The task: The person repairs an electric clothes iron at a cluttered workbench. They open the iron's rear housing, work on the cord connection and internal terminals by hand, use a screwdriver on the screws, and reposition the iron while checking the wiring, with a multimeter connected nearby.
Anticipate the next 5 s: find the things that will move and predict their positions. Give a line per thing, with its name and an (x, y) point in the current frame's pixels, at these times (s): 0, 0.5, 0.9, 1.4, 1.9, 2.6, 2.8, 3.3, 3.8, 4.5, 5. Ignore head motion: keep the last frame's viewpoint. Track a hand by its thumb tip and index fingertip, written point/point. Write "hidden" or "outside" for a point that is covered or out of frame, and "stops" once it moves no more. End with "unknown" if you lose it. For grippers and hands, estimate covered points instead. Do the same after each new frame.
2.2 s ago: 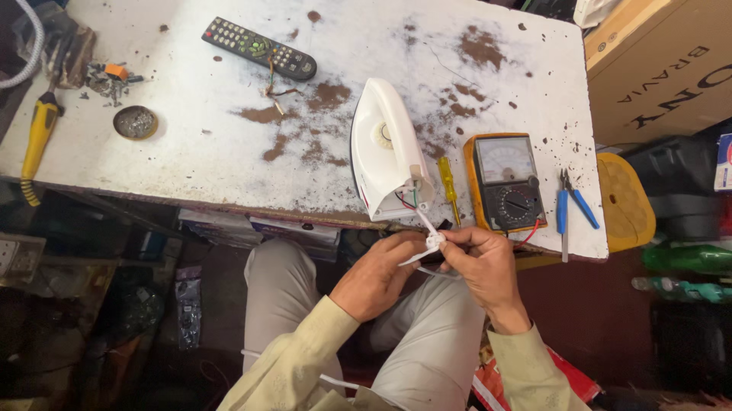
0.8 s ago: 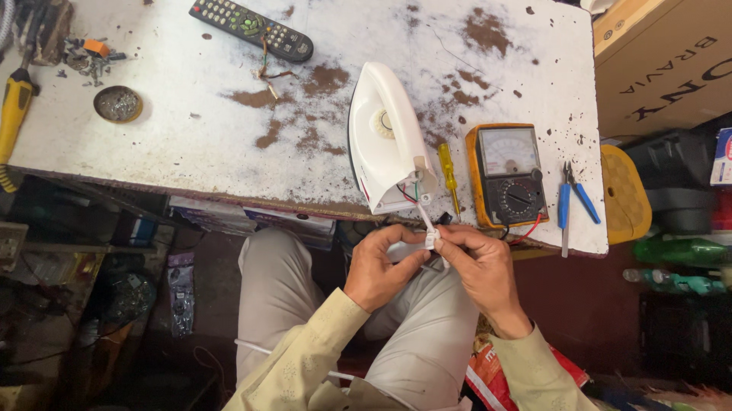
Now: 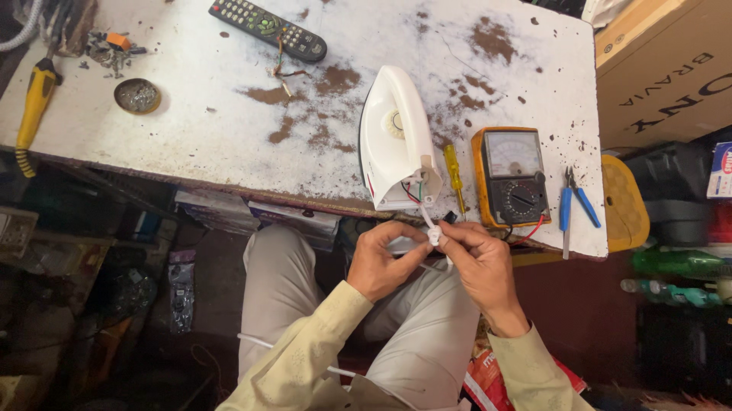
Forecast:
white plastic rear cover: (405, 245) (401, 248) (424, 245) (411, 260) (404, 268) (412, 272) (409, 272) (404, 271) (401, 270) (423, 260) (426, 265)
white power cord with ribbed sleeve: (435, 236) (436, 237) (406, 245) (378, 255) (373, 253) (376, 253) (375, 251) (373, 245) (381, 235) (394, 236) (398, 232)
left hand: (428, 246)/(422, 236) (419, 246)/(422, 240) (390, 241)/(398, 245) (370, 244)/(391, 248) (366, 243)/(403, 246) (379, 238)/(410, 238) (378, 236)/(407, 240) (378, 240)/(400, 232) (382, 234)/(404, 245) (371, 237)/(389, 229) (402, 236)/(407, 221)
right hand: (441, 238)/(437, 224) (438, 249)/(444, 217) (398, 273)/(415, 239) (411, 278)/(417, 261) (399, 242)/(394, 235) (398, 233)/(394, 241) (410, 231)/(406, 218) (400, 241)/(390, 225) (403, 238)/(399, 221) (417, 235)/(409, 218) (416, 234)/(407, 223)

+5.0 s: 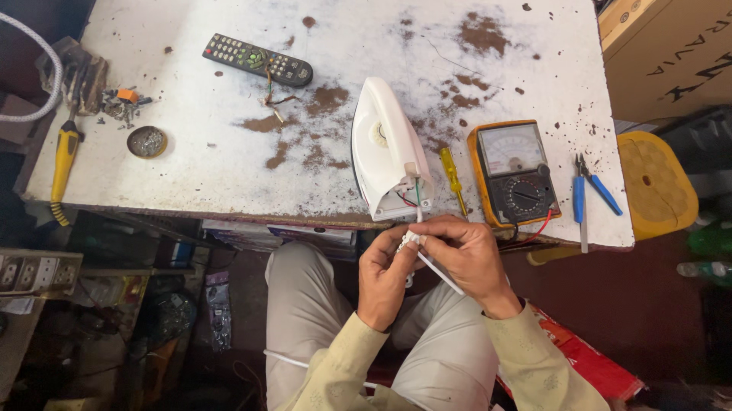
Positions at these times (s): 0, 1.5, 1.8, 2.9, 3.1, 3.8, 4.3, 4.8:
white plastic rear cover: (439, 271) (447, 268) (447, 268) (443, 262) (443, 263) (437, 267) (454, 266) (454, 265)
white power cord with ribbed sleeve: (407, 240) (417, 239) (416, 239) (417, 237) (418, 236) (417, 238) (423, 240) (425, 238)
left hand: (411, 243)/(416, 227) (423, 249)/(419, 223) (425, 251)/(419, 225) (417, 241)/(417, 232) (417, 238)/(418, 234) (417, 240)/(420, 234) (418, 243)/(425, 232) (421, 237)/(425, 232)
right hand: (425, 240)/(415, 230) (434, 241)/(429, 229) (433, 251)/(425, 233) (431, 240)/(427, 231) (429, 240)/(425, 234) (426, 241)/(425, 237) (435, 235)/(431, 233) (434, 235)/(432, 235)

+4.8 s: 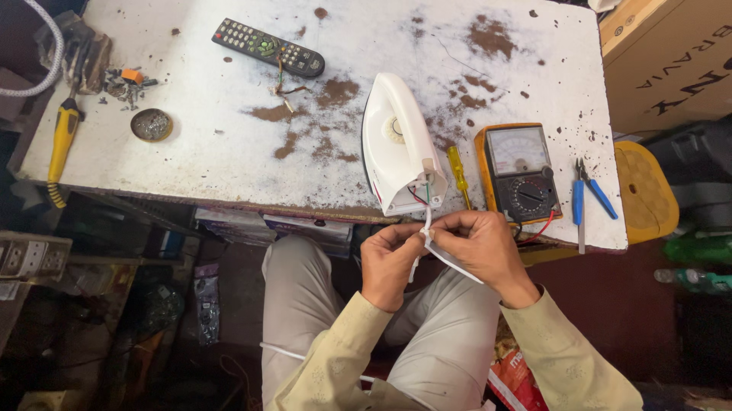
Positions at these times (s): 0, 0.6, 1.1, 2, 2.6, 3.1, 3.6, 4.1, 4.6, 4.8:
white plastic rear cover: (453, 263) (441, 252) (454, 235) (420, 230) (437, 252) (419, 223) (429, 226) (431, 213) (441, 215) (442, 210)
white power cord with ribbed sleeve: (426, 235) (427, 236) (428, 239) (445, 212) (464, 234) (446, 205) (457, 210) (451, 204) (458, 205) (460, 201)
left hand: (421, 234)/(425, 230) (422, 233)/(424, 230) (423, 229)/(424, 221) (420, 205)/(438, 152) (424, 197)/(437, 161) (423, 201)/(440, 152) (442, 205)/(454, 181) (447, 212)/(447, 158) (453, 208)/(445, 160) (455, 206)/(449, 160)
right hand: (435, 233)/(432, 232) (439, 235)/(441, 224) (462, 241)/(459, 229) (447, 215)/(448, 201) (473, 238)/(469, 218) (453, 205)/(460, 195) (463, 210)/(468, 198) (464, 203)/(471, 192) (471, 206)/(479, 189) (463, 217)/(468, 202)

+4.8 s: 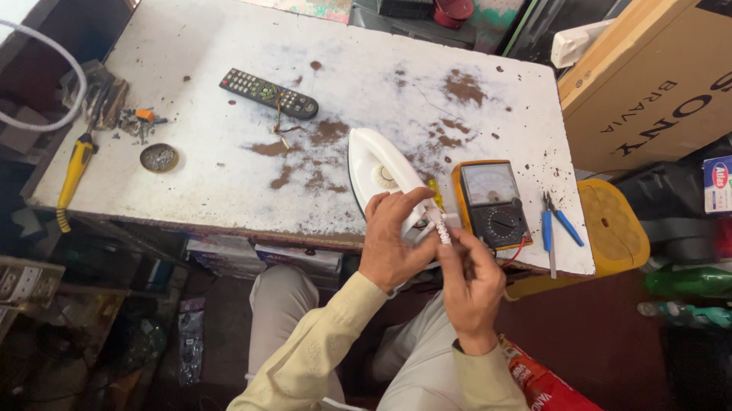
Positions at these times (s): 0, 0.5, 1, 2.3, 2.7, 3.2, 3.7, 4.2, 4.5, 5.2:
white plastic rear cover: (426, 237) (436, 238) (441, 257) (438, 259) (441, 255) (433, 259) (427, 255) (434, 255) (434, 254) (431, 249)
white power cord with ribbed sleeve: (441, 229) (473, 232) (477, 251) (473, 246) (481, 241) (477, 266) (461, 271) (459, 282) (464, 275) (459, 236)
left hand: (437, 234)/(430, 192) (453, 244)/(446, 196) (463, 263)/(458, 209) (456, 280)/(447, 224) (455, 280)/(443, 212) (442, 270)/(436, 200) (430, 278)/(430, 203) (411, 269)/(424, 205) (397, 265)/(426, 207) (402, 266)/(433, 204)
right hand: (445, 244)/(449, 230) (500, 231)/(486, 239) (504, 253)/(486, 265) (467, 244)/(466, 241) (475, 240)/(476, 237) (472, 269)/(472, 260) (449, 273)/(454, 261) (444, 286)/(449, 262) (455, 280)/(455, 259) (461, 242)/(456, 224)

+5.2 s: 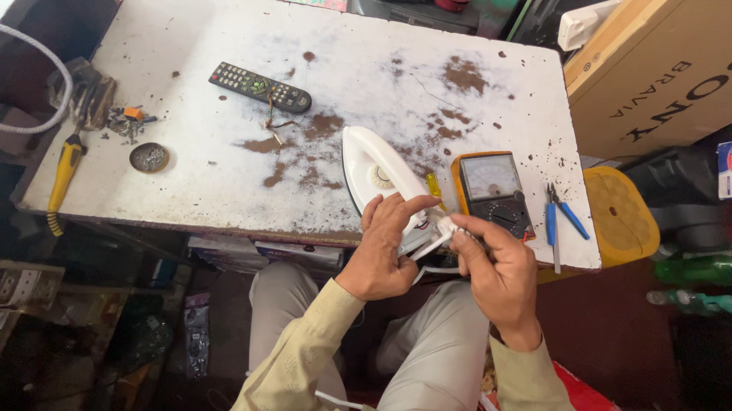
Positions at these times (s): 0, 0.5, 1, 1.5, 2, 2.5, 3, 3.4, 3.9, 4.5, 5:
white clothes iron: (382, 178) (384, 179) (385, 178) (379, 161) (380, 168) (380, 168) (380, 168) (380, 168) (378, 163) stops
white plastic rear cover: (429, 245) (427, 264) (405, 270) (394, 256) (394, 256) (372, 249) (379, 251) (385, 254) (392, 257) stops
white power cord with ribbed sleeve: (457, 233) (448, 289) (427, 290) (417, 272) (416, 274) (417, 282) (414, 273) (414, 275) stops
yellow screwdriver: (435, 188) (435, 188) (435, 188) (435, 188) (433, 188) (451, 258) (422, 236) (421, 235) (417, 235) (414, 239) (430, 232)
left hand: (401, 263)/(431, 199) (387, 245)/(424, 202) (383, 244)/(423, 198) (379, 220)/(413, 175) (375, 223)/(375, 178) (417, 245)/(433, 240) (410, 230)/(415, 220) (410, 229)/(413, 220) (383, 202)/(367, 154) (394, 216)/(412, 172) (402, 212)/(413, 165)
right hand: (461, 238)/(455, 219) (448, 298)/(452, 275) (430, 297)/(432, 283) (428, 279)/(431, 272) (429, 194)/(440, 194) (445, 261)/(452, 242) (426, 244)/(415, 234) (424, 243)/(414, 234) (418, 244)/(413, 230) (412, 229)/(409, 227) (428, 222)/(429, 217)

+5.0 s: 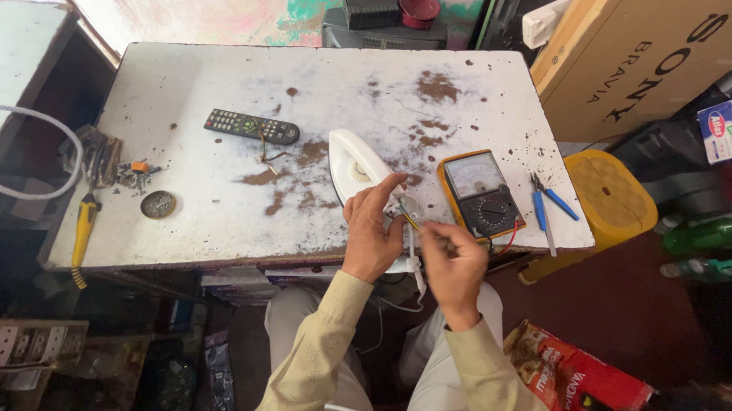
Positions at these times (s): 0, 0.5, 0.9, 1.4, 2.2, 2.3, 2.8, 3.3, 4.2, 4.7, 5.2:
yellow screwdriver: (424, 234) (426, 240) (426, 239) (425, 242) (421, 241) (426, 242) (425, 243) (421, 239) (413, 245) (408, 245) (406, 240)
left hand: (399, 221)/(402, 176) (393, 218)/(402, 189) (396, 216)/(404, 206) (395, 217)/(399, 208) (396, 217)/(401, 205) (395, 216)/(400, 206) (394, 217)/(401, 205) (395, 216)/(401, 205) (308, 210)/(309, 203) (354, 230)/(353, 194) (388, 226)/(371, 189)
right hand: (425, 227)/(426, 222) (415, 235)/(425, 234) (418, 235)/(419, 236) (419, 235)/(417, 240) (423, 234)/(415, 252) (422, 236)/(419, 241) (415, 238)/(422, 235) (419, 238)/(417, 239) (415, 250)/(411, 240) (405, 243)/(405, 231) (404, 245)/(402, 234)

